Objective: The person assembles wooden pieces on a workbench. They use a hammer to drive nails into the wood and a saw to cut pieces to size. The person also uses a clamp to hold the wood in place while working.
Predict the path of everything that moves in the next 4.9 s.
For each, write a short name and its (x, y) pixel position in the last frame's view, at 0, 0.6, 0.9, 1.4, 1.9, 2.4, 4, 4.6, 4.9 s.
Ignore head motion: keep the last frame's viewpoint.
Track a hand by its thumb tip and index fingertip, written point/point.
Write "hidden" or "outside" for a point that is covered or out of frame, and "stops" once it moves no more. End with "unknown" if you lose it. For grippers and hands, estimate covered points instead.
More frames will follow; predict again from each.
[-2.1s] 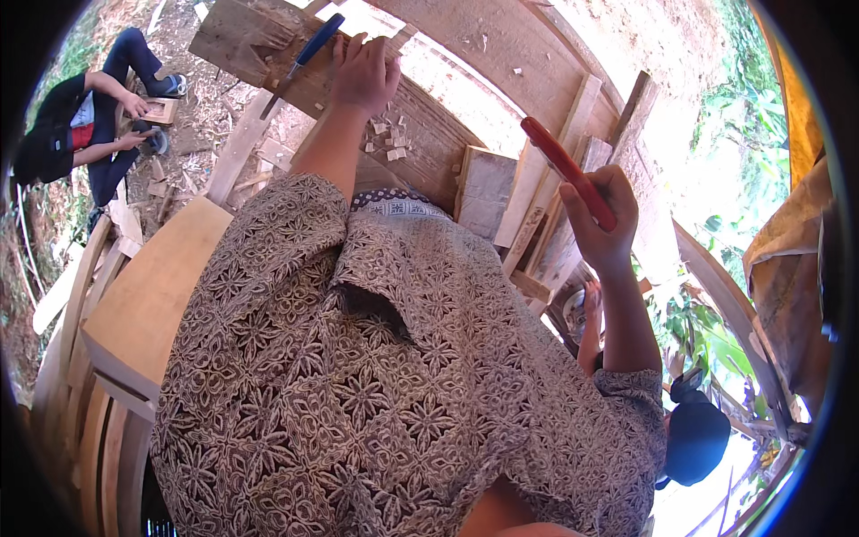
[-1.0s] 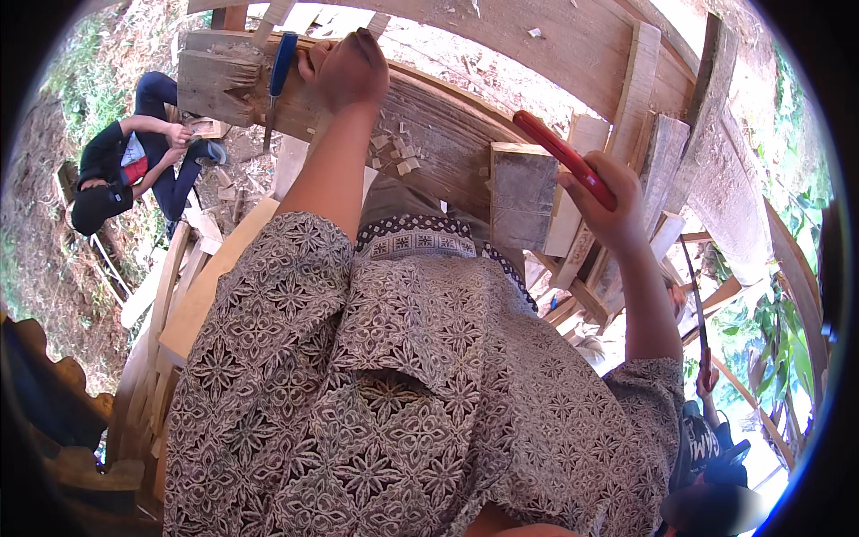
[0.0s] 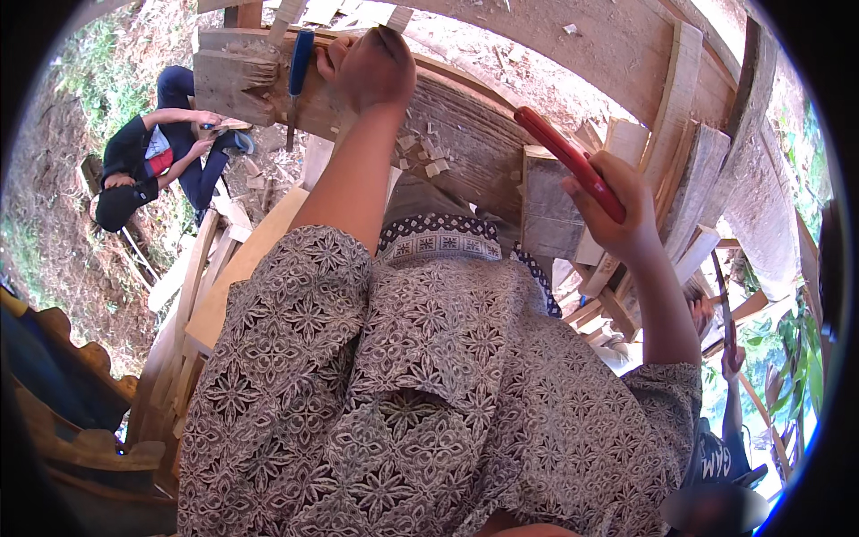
hand saw with red handle: (517, 113) (531, 127) (544, 130) (553, 143) (492, 102) (527, 131) (456, 42) (457, 22) (529, 67)
notched wooden strip: (365, 81) (364, 82) (373, 82) (367, 82) (362, 79) (362, 81) (382, 119) stops
left hand: (390, 31)/(387, 44) (390, 32)/(388, 52) (407, 40)/(397, 52) (395, 33)/(391, 48) (388, 33)/(382, 50) (386, 33)/(385, 49) (428, 22)/(420, 38) stops
right hand: (566, 187)/(584, 179) (575, 204)/(593, 203) (587, 218)/(611, 219) (587, 214)/(601, 208) (542, 175)/(558, 174) (566, 213)/(585, 212) (530, 104)/(563, 116) (514, 70)/(549, 86) (591, 122)/(621, 151)

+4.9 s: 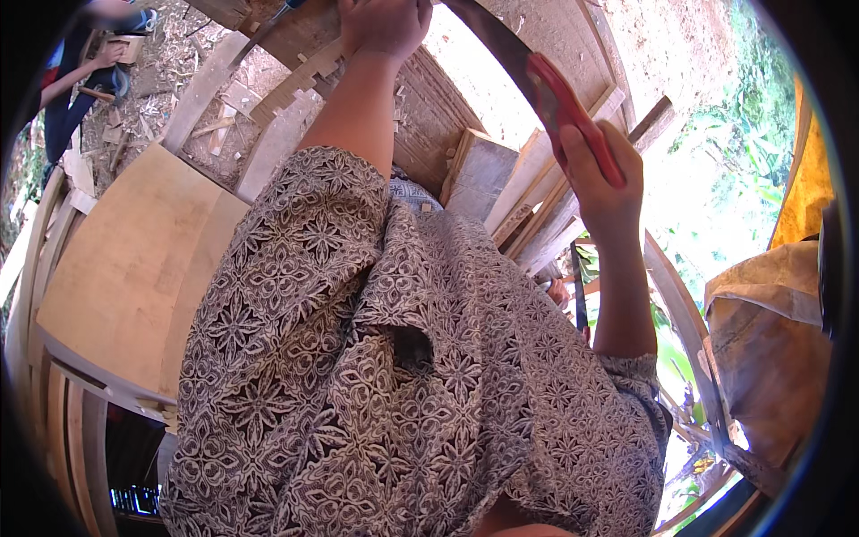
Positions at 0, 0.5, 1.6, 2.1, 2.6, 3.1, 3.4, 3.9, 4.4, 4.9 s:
hand saw with red handle: (529, 70) (501, 51) (527, 135) (509, 163) (513, 155) (519, 58) (470, 17) (516, 80) (451, 35) (563, 172)
notched wooden strip: (325, 60) (324, 60) (308, 63) (307, 58) (304, 48) (310, 56) (320, 60) (322, 60) (325, 63) (340, 47)
left hand: outside/(407, 2) outside/(400, 3) outside/(378, 1) outside outside outside/(376, 2) outside outside outside outside
right hand: (564, 128)/(572, 154) (534, 111)/(549, 136) (560, 215)/(565, 221) (520, 222)/(527, 218) (524, 220)/(532, 224) (535, 143)/(552, 164) (464, 49)/(480, 70) (549, 155)/(561, 182) (470, 67)/(489, 87) (652, 290)/(607, 265)

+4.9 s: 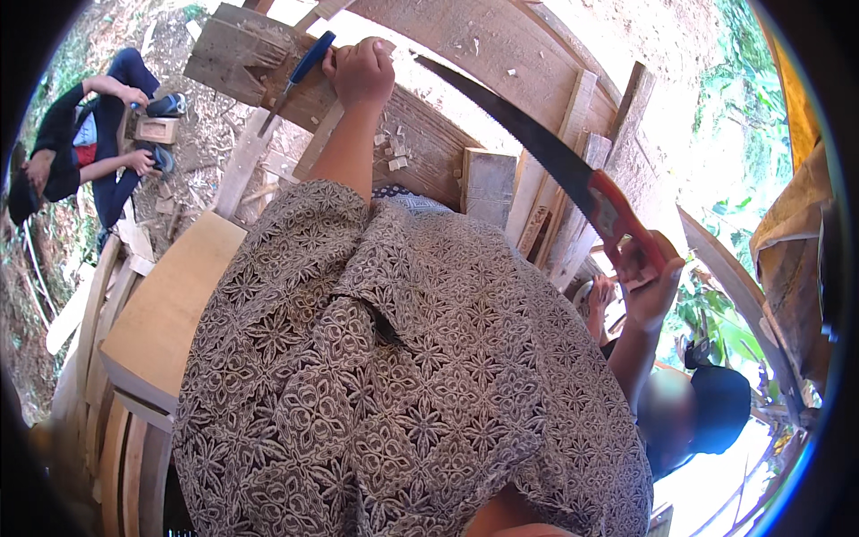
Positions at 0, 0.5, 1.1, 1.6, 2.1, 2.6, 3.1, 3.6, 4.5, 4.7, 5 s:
hand saw with red handle: (561, 161) (549, 149) (589, 174) stops
notched wooden strip: (341, 105) (352, 87) (497, 127) (541, 245) (536, 255) (540, 178) (519, 130) (561, 50) (510, 6) (518, 5) (509, 15)
T-shaped wooden piece: (322, 11) (322, 11) (322, 11) outside outside outside outside (424, 16) (465, 7) (476, 3) (500, 26)
left hand: (375, 47)/(374, 42) (352, 108)/(337, 82) (475, 132)/(476, 126) (376, 19)/outside outside (373, 9)/outside outside (404, 71)/(434, 56) (434, 93)/(462, 79) (444, 91)/(468, 85) (471, 100)/(484, 96)
right hand: (676, 249)/(627, 239) (475, 208)/(488, 196) (454, 150)/(452, 139) (520, 231)/(522, 222) (514, 240)/(514, 231) (507, 187)/(512, 175) (490, 153)/(500, 142) (518, 139)/(547, 103) (473, 117)/(502, 74) (479, 113)/(506, 73) (511, 126)/(512, 86)

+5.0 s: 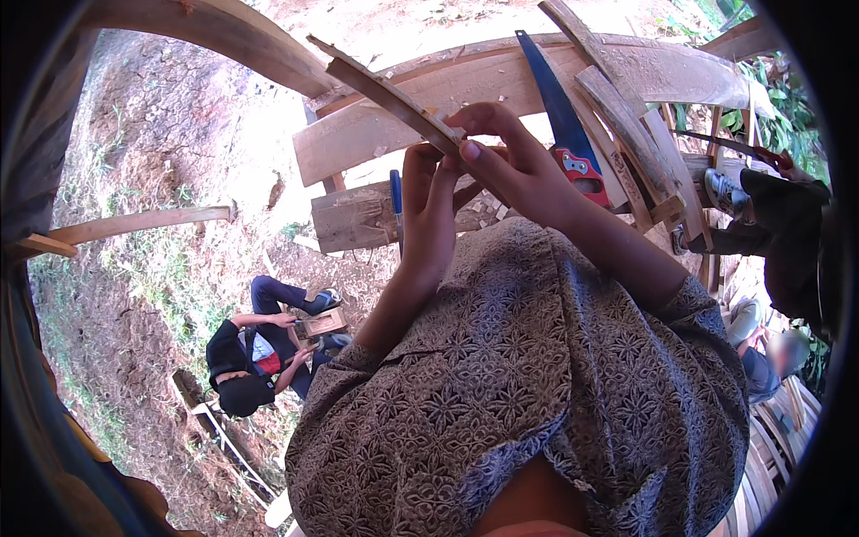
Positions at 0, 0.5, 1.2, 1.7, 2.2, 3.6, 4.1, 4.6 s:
notched wooden strip: (400, 97) (480, 88) (530, 84) (534, 91) (583, 84) (507, 113) (500, 120) (499, 121)
T-shaped wooden piece: (400, 110) (465, 102) (527, 96) (520, 101) (551, 83) (491, 132) (495, 142) (497, 143)
left hand: (443, 153)/(454, 141) (438, 93)/(402, 81) (506, 9)/(474, 1) (515, 8)/outside (546, 34)/(519, 2) (456, 119)/(474, 66) (451, 130)/(460, 82) (452, 137)/(461, 92)
right hand: (466, 146)/(453, 123) (514, 102)/(495, 104) (557, 106)/(520, 130) (560, 114)/(517, 131) (600, 108)/(536, 137) (544, 135)/(502, 174) (542, 140)/(500, 179) (541, 140)/(500, 189)

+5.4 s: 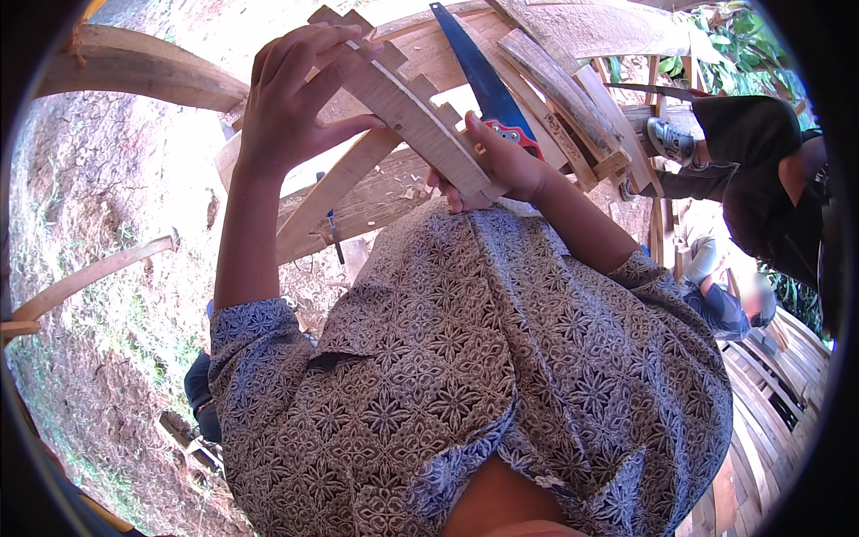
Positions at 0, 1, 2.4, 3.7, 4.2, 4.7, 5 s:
notched wooden strip: (416, 91) (411, 103) (462, 101) (358, 94) (344, 97) (390, 81) (413, 80)
T-shaped wooden piece: (407, 124) (399, 135) (425, 116) (352, 140) (342, 147) (359, 119) (369, 108)
left hand: (372, 121)/(372, 61) (367, 131)/(362, 78) (418, 151)/(392, 106) (268, 82)/(261, 76) (249, 103)/(247, 91) (327, 210)/(286, 179) (307, 207)/(284, 194)
right hand: (465, 112)/(426, 172) (462, 120)/(431, 192) (476, 184)/(441, 170) (434, 202)/(394, 186) (427, 205)/(390, 193) (426, 165)/(394, 155) (443, 94)/(403, 145)

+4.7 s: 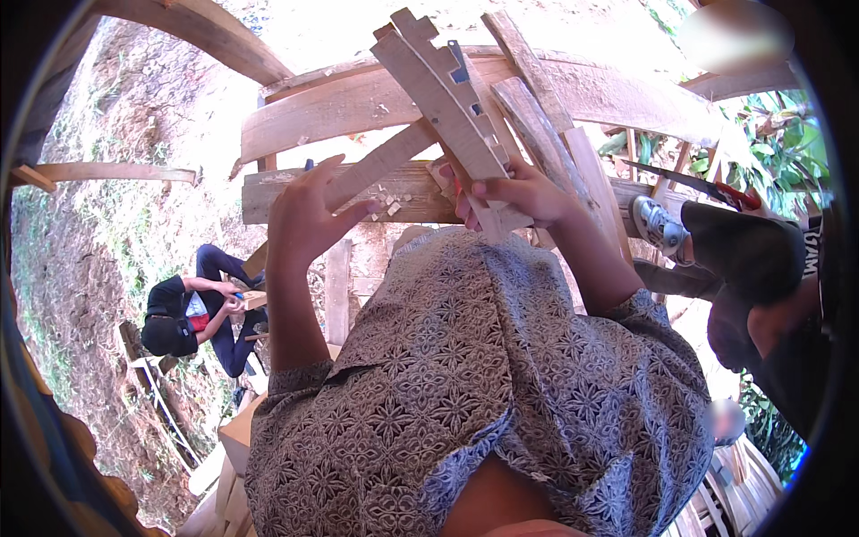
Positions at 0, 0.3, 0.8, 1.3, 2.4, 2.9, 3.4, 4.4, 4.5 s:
notched wooden strip: (468, 107) (486, 113) (468, 101) (584, 35) (582, 418) (554, 332) (562, 308) (573, 288) (578, 288)
T-shaped wooden piece: (429, 129) (440, 123) (434, 109) (534, 85) (565, 394) (537, 337) (546, 318) (564, 296) (567, 294)
left hand: (371, 197)/(344, 156) (351, 188)/(336, 168) (339, 169)/(326, 142) (445, 131)/(475, 172) (499, 336)/(501, 321) (493, 307)/(496, 294) (389, 237)/(386, 231) (358, 230)/(348, 225) (359, 230)/(348, 226)
right hand: (474, 189)/(448, 172) (509, 135)/(457, 166) (514, 161)/(492, 167) (547, 217)/(522, 221) (532, 340)/(522, 328) (493, 341)/(487, 344) (506, 339)/(508, 343) (529, 319)/(537, 316) (532, 316)/(539, 313)

